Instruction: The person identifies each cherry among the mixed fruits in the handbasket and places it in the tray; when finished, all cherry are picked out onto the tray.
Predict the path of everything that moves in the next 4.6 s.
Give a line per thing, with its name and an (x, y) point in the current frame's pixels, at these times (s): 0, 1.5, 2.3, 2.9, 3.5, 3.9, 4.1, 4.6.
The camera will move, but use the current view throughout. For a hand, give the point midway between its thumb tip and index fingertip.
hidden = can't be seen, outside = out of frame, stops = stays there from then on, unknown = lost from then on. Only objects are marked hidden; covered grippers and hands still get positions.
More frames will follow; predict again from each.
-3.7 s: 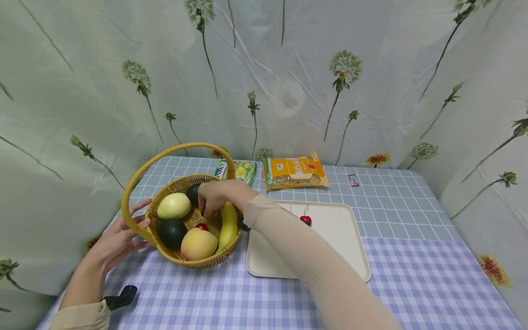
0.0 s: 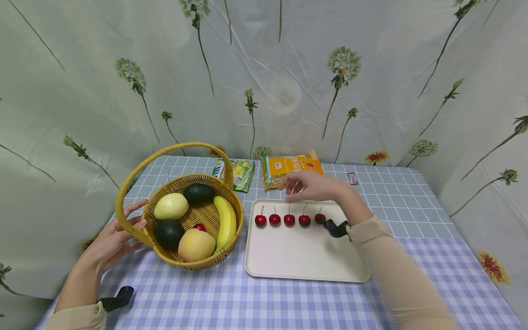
red cherry: (200, 227) (200, 227) hidden hidden (203, 221) (212, 215) (212, 213) (221, 207)
right hand: (281, 198) (187, 219) (187, 229) (195, 233) (199, 225) (206, 216) (207, 214) (217, 209)

